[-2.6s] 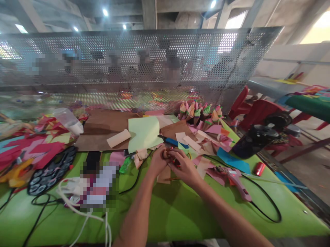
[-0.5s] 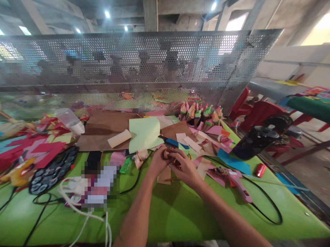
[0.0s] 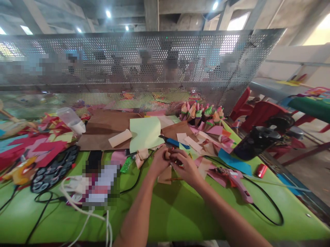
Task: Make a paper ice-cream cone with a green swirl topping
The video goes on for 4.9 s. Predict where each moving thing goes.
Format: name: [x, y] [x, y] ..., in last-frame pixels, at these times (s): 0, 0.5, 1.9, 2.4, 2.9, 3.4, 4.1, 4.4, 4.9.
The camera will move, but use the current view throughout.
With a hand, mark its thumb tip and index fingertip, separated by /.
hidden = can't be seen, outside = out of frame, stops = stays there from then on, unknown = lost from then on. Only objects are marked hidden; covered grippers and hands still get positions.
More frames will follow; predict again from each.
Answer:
brown paper cone: [168, 155] [169, 155] [172, 159] [176, 161] [173, 160] [170, 158] [169, 157] [172, 155] [176, 155]
left hand: [169, 161]/[171, 157] [172, 160]/[173, 155] [179, 166]/[176, 162] [177, 169]/[173, 167] [186, 168]/[180, 163] [177, 166]/[173, 162] [177, 165]/[174, 159] [177, 161]/[174, 154] [181, 165]/[178, 152]
right hand: [172, 162]/[168, 160] [174, 160]/[170, 160] [173, 160]/[174, 153] [173, 165]/[175, 158] [176, 156]/[176, 152] [174, 164]/[168, 162] [173, 163]/[166, 158] [175, 160]/[173, 151] [176, 157]/[178, 151]

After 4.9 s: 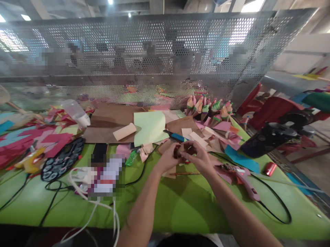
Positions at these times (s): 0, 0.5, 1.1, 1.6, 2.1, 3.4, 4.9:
brown paper cone: [181, 150] [181, 148] [183, 147] [183, 147] [186, 146] [182, 143] [179, 152]
left hand: [186, 160]/[183, 147] [185, 151]/[184, 147] [184, 151]/[184, 146] [185, 152]/[184, 147] [186, 151]/[183, 149] [182, 148]/[179, 147] [182, 156]/[182, 151]
right hand: [181, 152]/[183, 146] [182, 150]/[184, 142] [184, 148]/[185, 143] [182, 150]/[186, 146] [184, 150]/[186, 146] [187, 146]/[190, 140] [183, 151]/[179, 150]

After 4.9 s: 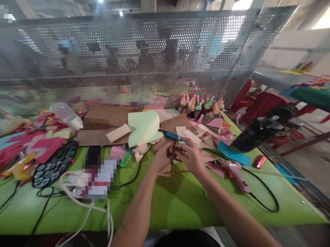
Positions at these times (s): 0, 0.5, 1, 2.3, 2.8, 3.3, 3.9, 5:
right hand: [177, 149]/[172, 148] [179, 152]/[180, 148] [174, 152]/[177, 148] [174, 152]/[169, 149] [172, 154]/[167, 149] [171, 155]/[166, 151] [171, 155]/[167, 149] [172, 156]/[168, 148]

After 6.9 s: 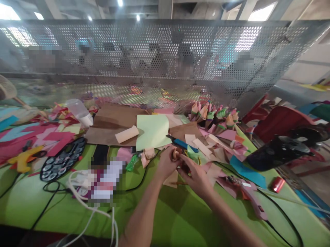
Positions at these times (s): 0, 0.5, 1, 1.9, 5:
brown paper cone: [176, 155] [176, 154] [177, 158] [175, 157] [192, 157]
left hand: [180, 160]/[179, 156] [181, 158]/[179, 154] [183, 162]/[178, 160] [184, 160]/[177, 159] [170, 156]/[170, 145]
right hand: [180, 168]/[176, 156] [182, 166]/[179, 152] [181, 167]/[176, 160] [180, 168]/[175, 159] [184, 160]/[186, 154]

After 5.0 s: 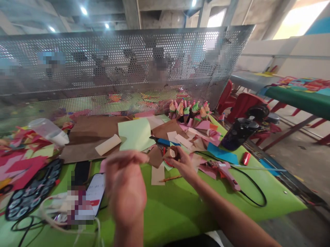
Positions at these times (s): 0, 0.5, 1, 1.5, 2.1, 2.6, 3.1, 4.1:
brown paper cone: [173, 154] [169, 157] [165, 155] [164, 156] [163, 155] [160, 155] [162, 152] [160, 155]
left hand: [138, 158]/[139, 148] [173, 159]/[172, 147] [170, 159]/[169, 151] [169, 159]/[168, 153] [167, 158]/[166, 155] [166, 158]/[164, 156] [166, 153]/[165, 151] [165, 159]/[164, 154]
right hand: [166, 159]/[168, 152] [167, 160]/[167, 152] [171, 163]/[162, 153] [171, 163]/[162, 153] [170, 164]/[162, 156] [168, 165]/[160, 157] [169, 160]/[166, 150] [166, 164]/[160, 157]

